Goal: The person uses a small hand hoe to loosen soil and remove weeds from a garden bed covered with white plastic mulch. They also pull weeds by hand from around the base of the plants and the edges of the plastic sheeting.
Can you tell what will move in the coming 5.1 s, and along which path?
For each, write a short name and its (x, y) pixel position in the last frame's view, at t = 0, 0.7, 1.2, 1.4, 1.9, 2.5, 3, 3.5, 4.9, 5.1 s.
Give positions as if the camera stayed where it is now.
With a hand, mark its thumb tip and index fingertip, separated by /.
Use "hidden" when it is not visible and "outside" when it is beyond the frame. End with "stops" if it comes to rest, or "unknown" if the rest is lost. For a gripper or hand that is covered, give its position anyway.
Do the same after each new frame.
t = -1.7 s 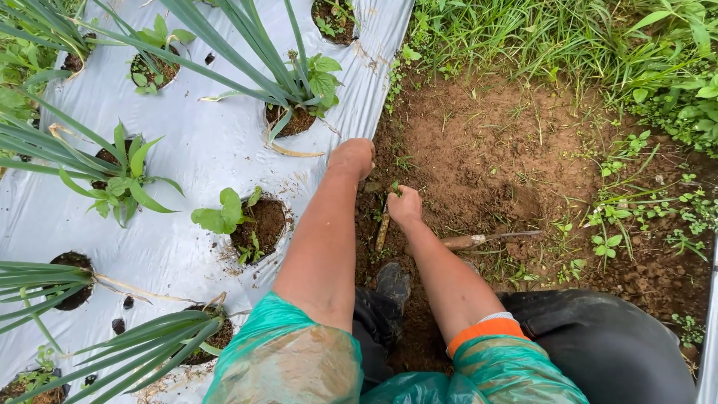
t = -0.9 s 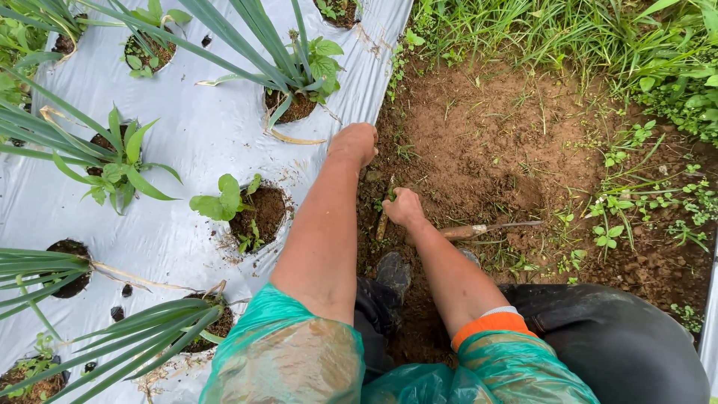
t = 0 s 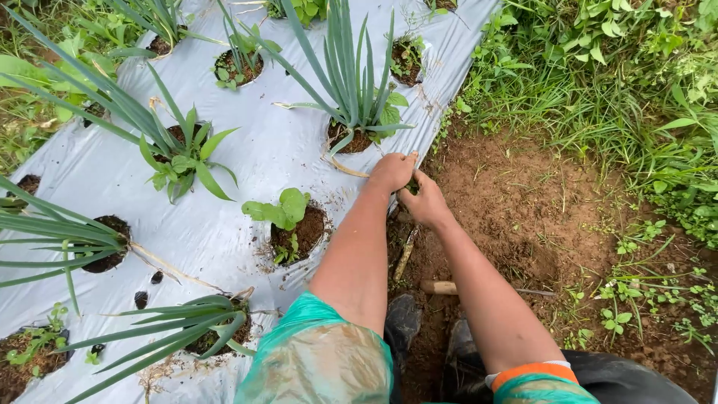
small knife with yellowish handle: (405, 256) (405, 256) (405, 256) (405, 256) (405, 256) (405, 256) (405, 256) (411, 243) (418, 161) (416, 148)
broad-leaved weed: (388, 110) (388, 110) (395, 112) (400, 107) (395, 107) (399, 108) (398, 112) (398, 112) (392, 132) (380, 142)
left hand: (412, 154)/(411, 167) (370, 141)/(370, 147) (363, 145)/(365, 150) (366, 146)/(365, 151) (366, 147)/(363, 151) (366, 146)/(364, 149) (371, 146)/(368, 153) (381, 140)/(377, 148) (388, 143)/(381, 133) (369, 160)/(364, 161)
right hand: (402, 191)/(399, 179) (392, 142)/(399, 124) (384, 126)/(389, 123) (387, 121)/(391, 122) (389, 123)/(390, 122) (387, 124)/(386, 130) (421, 184)/(422, 185) (406, 257)/(423, 249) (417, 178)/(421, 171) (418, 170)/(423, 155)

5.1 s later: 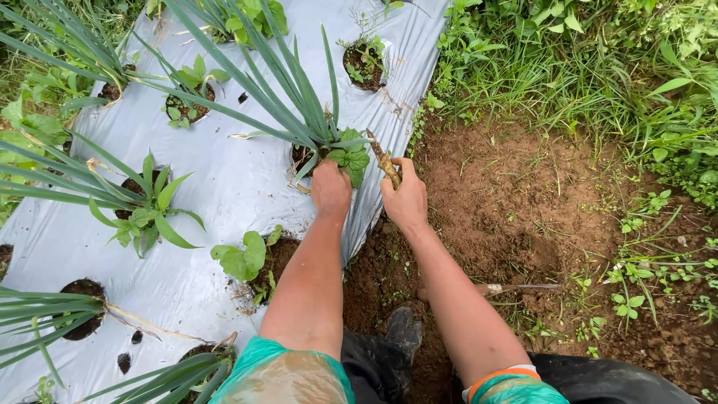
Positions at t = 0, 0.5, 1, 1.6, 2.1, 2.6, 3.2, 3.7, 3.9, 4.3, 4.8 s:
small knife with yellowish handle: (384, 160) (363, 171) (368, 173) (372, 175) (381, 168) (365, 160) (355, 155) hidden hidden hidden (374, 143)
broad-leaved weed: (351, 154) (338, 154) (341, 150) (353, 167) (351, 166) (344, 164) (340, 159) (332, 156) (331, 155) (333, 160) (347, 174)
left hand: (343, 175)/(338, 176) (327, 167)/(328, 167) (327, 161)/(325, 161) (341, 150)/(338, 163) (350, 157)/(335, 160) (331, 159)/(325, 160) (330, 160)/(326, 160) (331, 160)/(329, 162) (328, 162)/(326, 162) (330, 163)/(323, 162) (337, 168)/(339, 171)
right hand: (388, 184)/(392, 166) (371, 184)/(363, 165) (382, 188)/(368, 172) (382, 191)/(371, 175) (389, 181)/(379, 163) (369, 173)/(363, 154) (360, 172)/(356, 158) (354, 152)/(351, 159) (356, 148)/(351, 158) (355, 157)/(352, 164) (383, 157)/(378, 142)

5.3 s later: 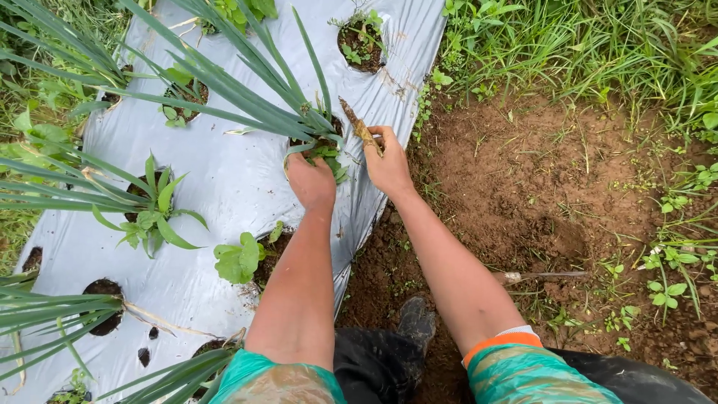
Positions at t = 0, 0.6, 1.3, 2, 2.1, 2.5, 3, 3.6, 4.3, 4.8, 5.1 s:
small knife with yellowish handle: (359, 126) (353, 129) (354, 126) (358, 127) (360, 128) (361, 127) (362, 126) (364, 125) (357, 99) (330, 95) (335, 98)
broad-leaved weed: (330, 160) (313, 173) (311, 167) (319, 174) (320, 176) (324, 182) (342, 179) stops
left hand: (315, 161)/(310, 162) (293, 157)/(283, 141) (294, 138)/(293, 137) (306, 159)/(299, 151) (306, 161)/(304, 153) (325, 161)/(311, 162) (339, 147)/(331, 155) (336, 158)/(331, 158) (333, 158)/(329, 168) (332, 158)/(330, 165) (333, 158)/(331, 159)
right hand: (370, 147)/(366, 133) (361, 152)/(360, 138) (363, 152)/(363, 135) (364, 152)/(364, 136) (365, 150)/(364, 136) (366, 151)/(365, 136) (367, 150)/(367, 136) (368, 150)/(367, 135) (367, 133)/(350, 111) (334, 117)/(320, 112) (335, 119)/(326, 111)

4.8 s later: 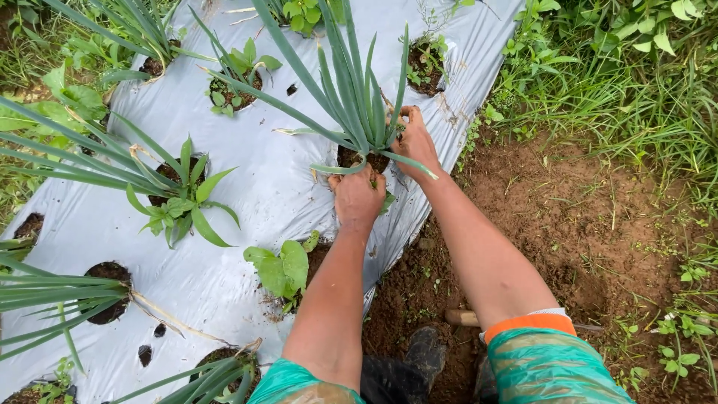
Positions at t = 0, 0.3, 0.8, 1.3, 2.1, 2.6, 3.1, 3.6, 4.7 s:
small knife with yellowish handle: (392, 114) (391, 117) (395, 107) (426, 115) (486, 192) (634, 249) outside outside (560, 352)
broad-leaved weed: (385, 199) (387, 200) (387, 200) (382, 196) (441, 210) (581, 258) (655, 323) (621, 302) (560, 291)
left hand: (377, 176)/(372, 182) (378, 176)/(373, 176) (379, 175)/(374, 173) (397, 187)/(374, 185) (446, 205)/(432, 199) (606, 247)/(601, 244) (710, 329)/(684, 330) (673, 297)/(647, 297) (540, 350)/(526, 330)
right hand: (390, 136)/(377, 129) (386, 137)/(379, 127) (382, 129)/(383, 126) (419, 133)/(419, 130) (482, 210)/(481, 209) (613, 261)/(620, 262) (696, 340)/(709, 341) (709, 353)/(714, 324) (561, 370)/(552, 367)

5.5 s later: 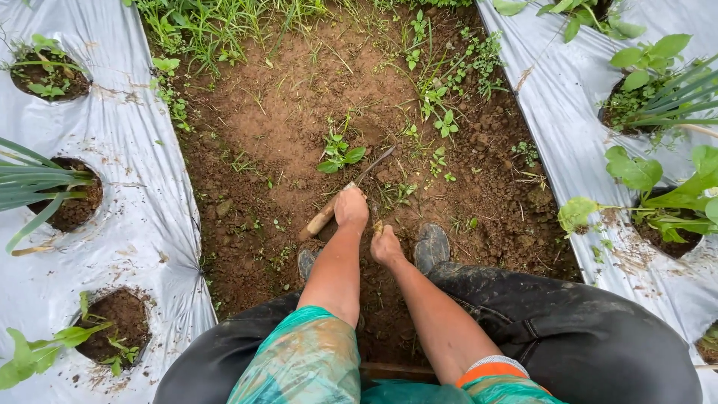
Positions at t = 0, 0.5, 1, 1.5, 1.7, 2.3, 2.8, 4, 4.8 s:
small knife with yellowish handle: (378, 227) (370, 225) (398, 205) (399, 195) (386, 200) (390, 165) (415, 125) (412, 127) (406, 142)
hand hoe with curved blade and wooden handle: (351, 186) (351, 186) (351, 186) (351, 186) (351, 186) (351, 158) (366, 155) (370, 158) (336, 175)
left hand: (361, 198)/(361, 201) (360, 196)/(358, 202) (364, 164)/(368, 160) (341, 201)/(339, 196) (350, 199)/(341, 192) (361, 174)/(351, 177) (379, 172)/(370, 177) (383, 177)/(374, 185) (349, 192)/(338, 191)
right hand: (377, 232)/(379, 235) (372, 229)/(371, 228) (398, 219)/(398, 223) (394, 214)/(395, 215) (381, 216)/(380, 215) (393, 181)/(392, 175) (425, 149)/(424, 132) (413, 147)/(415, 143) (408, 155)/(408, 147)

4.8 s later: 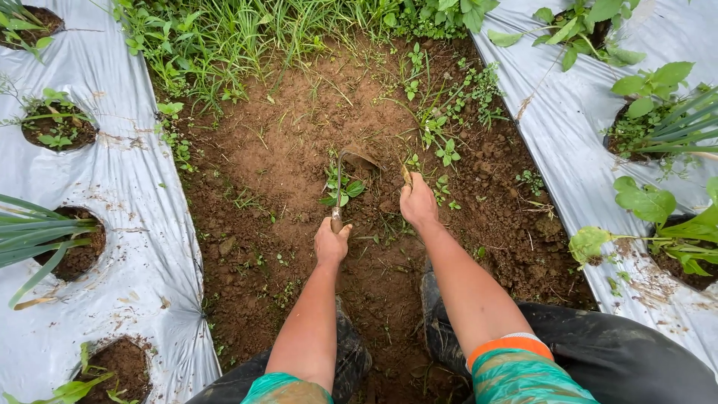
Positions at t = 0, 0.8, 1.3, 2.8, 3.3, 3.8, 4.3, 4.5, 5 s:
small knife with yellowish handle: (406, 175) (389, 177) (375, 166) (385, 158) (401, 147) (399, 162) (400, 149) (400, 151) (403, 168)
hand hoe with curved blade and wooden handle: (337, 211) (338, 214) (337, 214) (328, 209) (336, 211) (329, 212) (319, 213) (330, 215) (329, 213)
left hand: (351, 226)/(340, 225) (347, 233)/(337, 229) (348, 232)/(338, 228) (337, 220)/(331, 221) (338, 225)/(335, 222) (327, 227)/(326, 222) (320, 226)/(319, 223) (330, 228)/(328, 224) (328, 227)/(326, 225)
right hand: (408, 188)/(409, 179) (397, 199)/(393, 181) (384, 182)/(375, 165) (393, 183)/(389, 159) (408, 162)/(404, 140) (405, 174)/(393, 158) (414, 166)/(408, 156) (420, 162)/(407, 154) (414, 171)/(406, 167)

